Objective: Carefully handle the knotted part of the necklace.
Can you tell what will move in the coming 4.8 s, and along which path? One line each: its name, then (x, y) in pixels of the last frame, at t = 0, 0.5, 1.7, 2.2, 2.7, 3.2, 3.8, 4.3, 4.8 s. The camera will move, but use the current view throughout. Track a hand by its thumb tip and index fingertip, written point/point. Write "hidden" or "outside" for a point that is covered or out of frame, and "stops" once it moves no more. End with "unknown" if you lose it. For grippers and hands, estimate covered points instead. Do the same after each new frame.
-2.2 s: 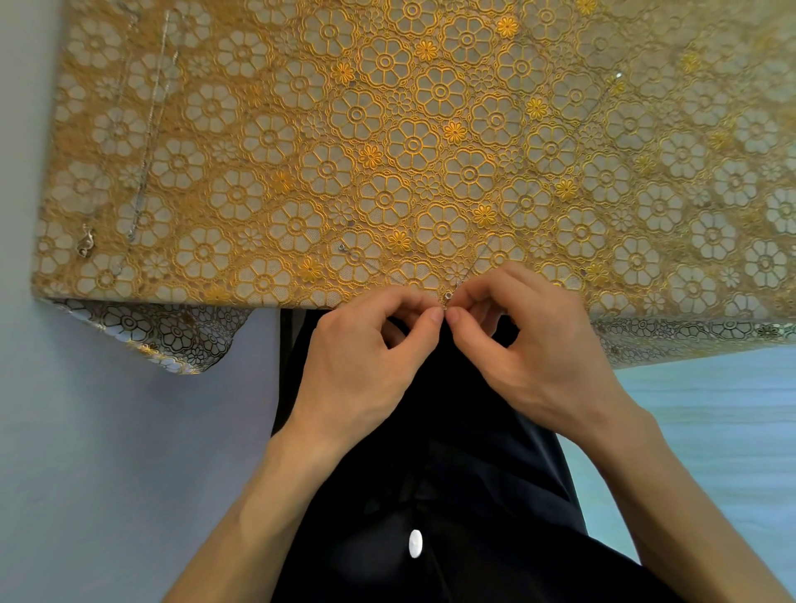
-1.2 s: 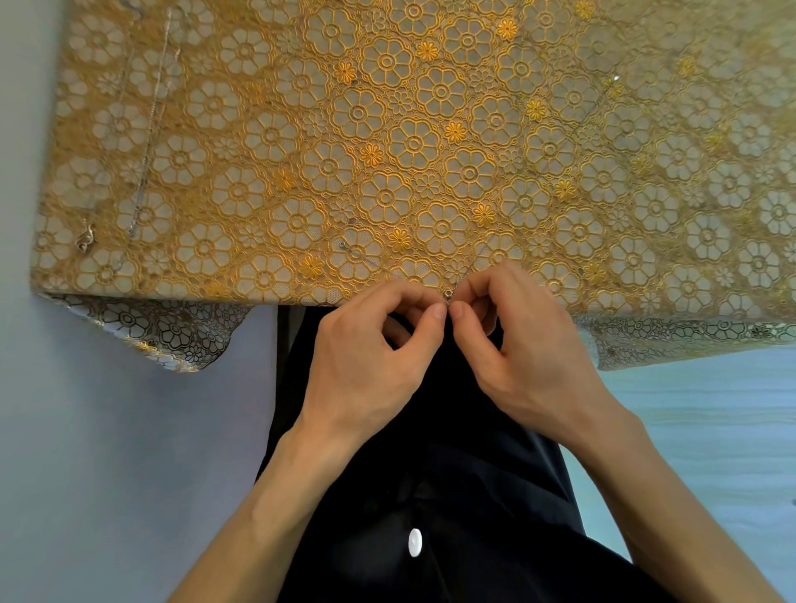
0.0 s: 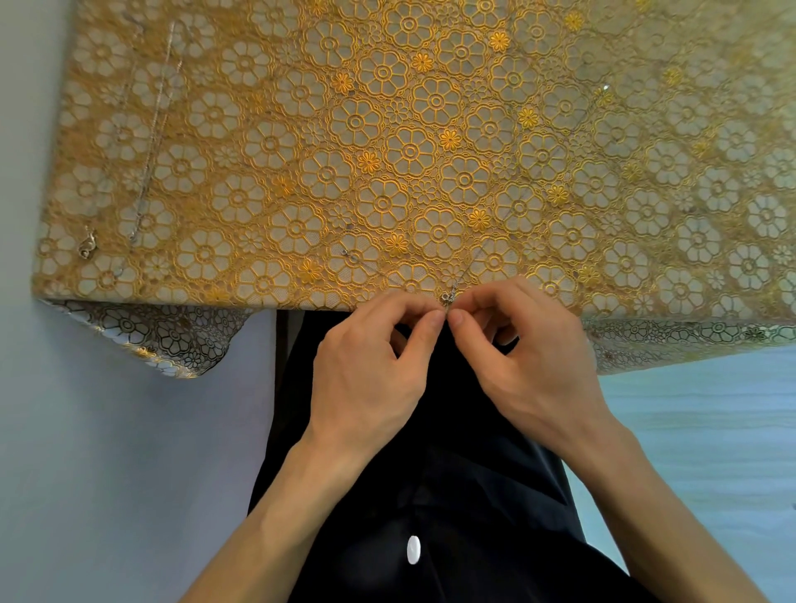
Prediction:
knotted thin silver necklace: (448, 300) (450, 299) (449, 305) (450, 308) (450, 311) stops
left hand: (440, 312)/(442, 310) (442, 309)/(443, 307) (442, 324)/(442, 326) (444, 326)/(449, 330) (444, 331)/(443, 335) stops
right hand: (454, 315)/(455, 313) (457, 313)/(459, 312) (455, 323)/(457, 320) (457, 326)/(459, 325) (458, 329)/(460, 325) (455, 327)/(458, 325) (463, 328)/(464, 332) stops

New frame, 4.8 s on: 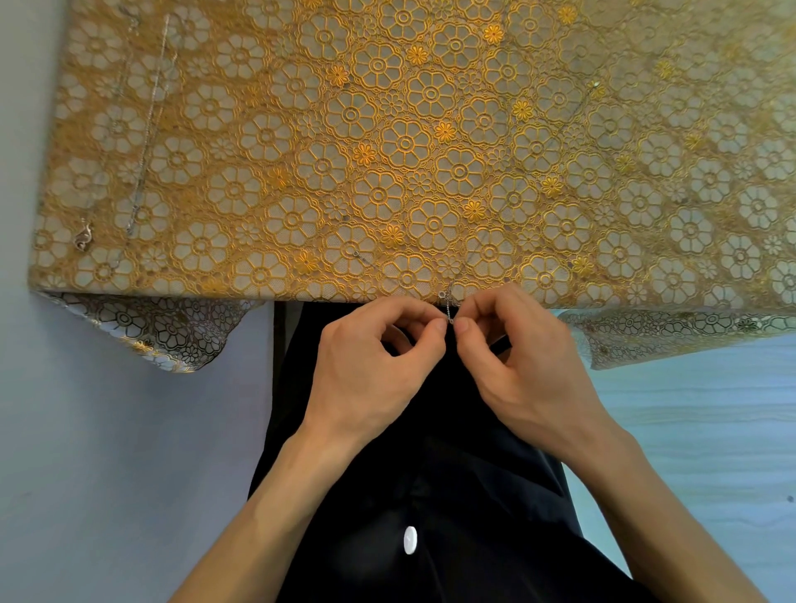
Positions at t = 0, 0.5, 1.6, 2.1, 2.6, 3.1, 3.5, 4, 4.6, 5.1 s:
left hand: (441, 323)/(444, 323) (443, 326)/(447, 326) (445, 321)/(449, 325) (443, 325)/(448, 329) (444, 330)/(449, 329) (440, 332)/(442, 337) (441, 332)/(448, 334) (450, 328)/(449, 332) (452, 330)/(453, 332) (448, 335)/(452, 338)

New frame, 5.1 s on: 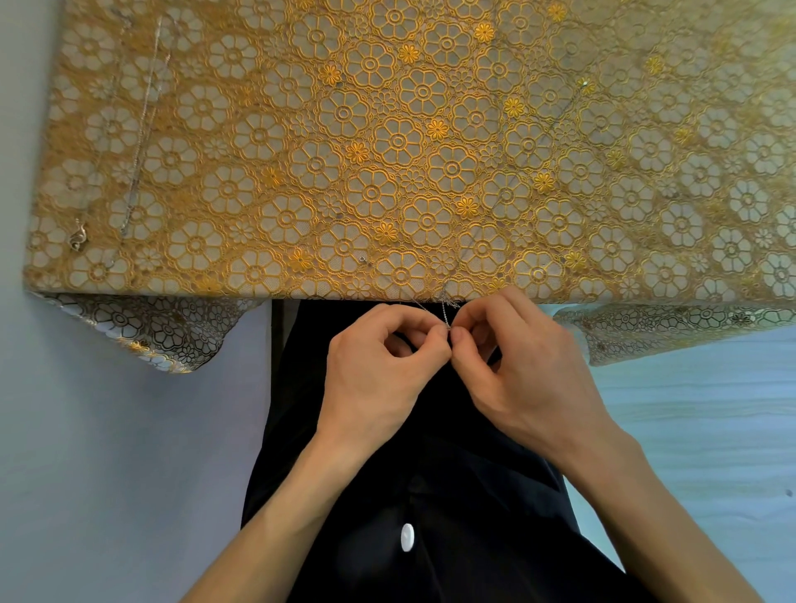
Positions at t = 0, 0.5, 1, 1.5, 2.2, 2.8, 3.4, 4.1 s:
knotted thin silver necklace: (444, 311) (444, 314) (444, 314) (440, 311) (443, 335) (444, 330) (445, 331) (452, 325)
right hand: (456, 329)/(457, 327) (453, 342)/(455, 345) (453, 336)/(454, 341) (464, 336)/(464, 340) (455, 332)/(450, 334) (453, 333)/(446, 340) (454, 332)/(453, 341) (460, 329)/(458, 335)

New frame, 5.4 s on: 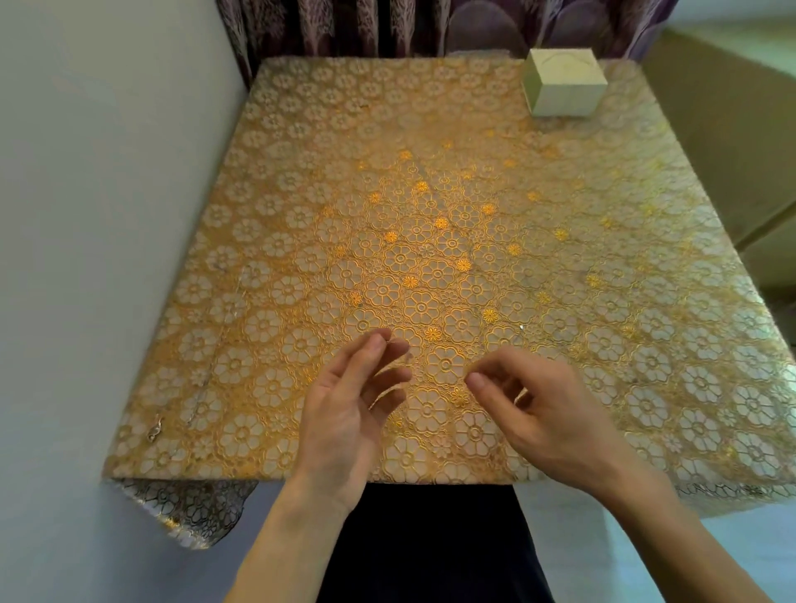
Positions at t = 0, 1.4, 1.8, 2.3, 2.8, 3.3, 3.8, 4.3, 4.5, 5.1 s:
knotted thin silver necklace: (429, 370) (384, 387) (389, 398) (415, 448) (423, 446) (426, 446) (431, 462) (431, 467) stops
left hand: (385, 345)/(397, 333) (366, 375)/(373, 359) (368, 379)/(375, 368) (397, 429)/(402, 418) (412, 435)/(416, 423) (410, 434)/(414, 424) (431, 472)/(431, 441) (435, 479)/(431, 451) (432, 479)/(430, 448) (439, 491)/(432, 450)
right hand: (473, 377)/(469, 383) (397, 427)/(391, 407) (433, 415)/(439, 416) (423, 451)/(425, 446) (426, 447)/(432, 450) (433, 451)/(435, 457) (438, 466)/(438, 468) (443, 476)/(443, 476) (443, 478)/(444, 476) (446, 483)/(447, 480)

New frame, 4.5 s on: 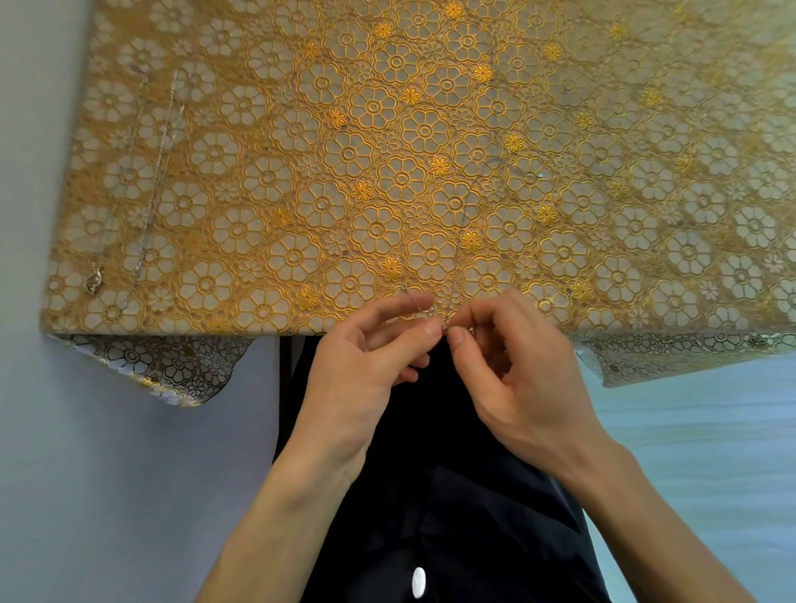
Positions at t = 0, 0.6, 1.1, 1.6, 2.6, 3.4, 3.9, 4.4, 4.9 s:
knotted thin silver necklace: (440, 320) (442, 320) (442, 318) (447, 197) (455, 176) stops
left hand: (444, 327)/(439, 295) (451, 341)/(441, 299) (446, 309)/(435, 291) (444, 177)/(425, 128) (448, 159)/(438, 133) (446, 160)/(436, 141) stops
right hand: (453, 330)/(454, 328) (457, 334)/(458, 332) (456, 323)/(457, 319) (452, 202)/(457, 205) (463, 185)/(463, 179) (454, 185)/(461, 181) (459, 183)/(464, 183) stops

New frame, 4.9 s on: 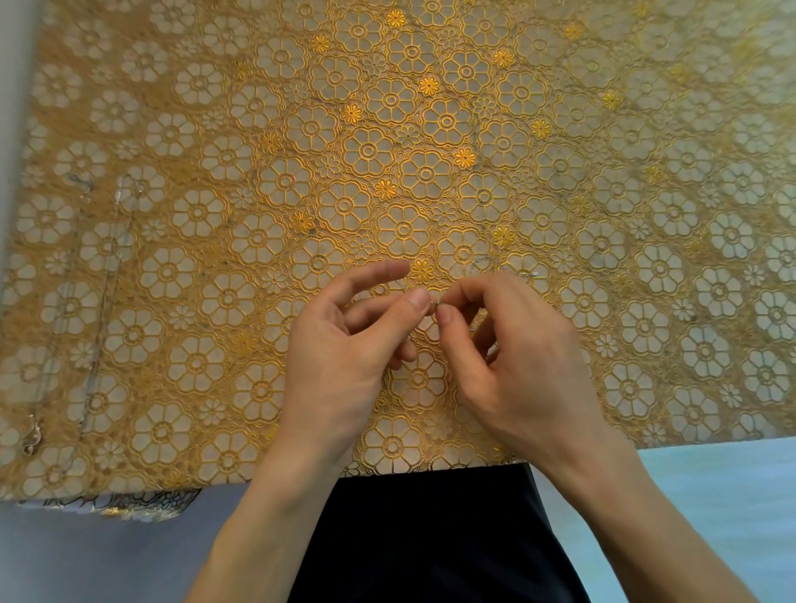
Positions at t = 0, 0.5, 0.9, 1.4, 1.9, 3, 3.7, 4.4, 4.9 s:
knotted thin silver necklace: (435, 305) (434, 316) (442, 331) (432, 397) (433, 403) (432, 403) (432, 405) stops
left hand: (429, 295)/(411, 265) (421, 305)/(403, 272) (394, 350)/(351, 321) (429, 421)/(433, 402) (432, 425)/(431, 413) (426, 418)/(430, 408) (422, 417)/(426, 415) (428, 425)/(430, 415) (434, 429)/(434, 424)
right hand: (444, 307)/(448, 303) (440, 316)/(447, 319) (440, 357)/(444, 356) (442, 420)/(446, 410) (441, 423)/(447, 410) (443, 417)/(446, 408) (443, 419)/(450, 407) (444, 423)/(447, 414) (446, 428)/(450, 417)

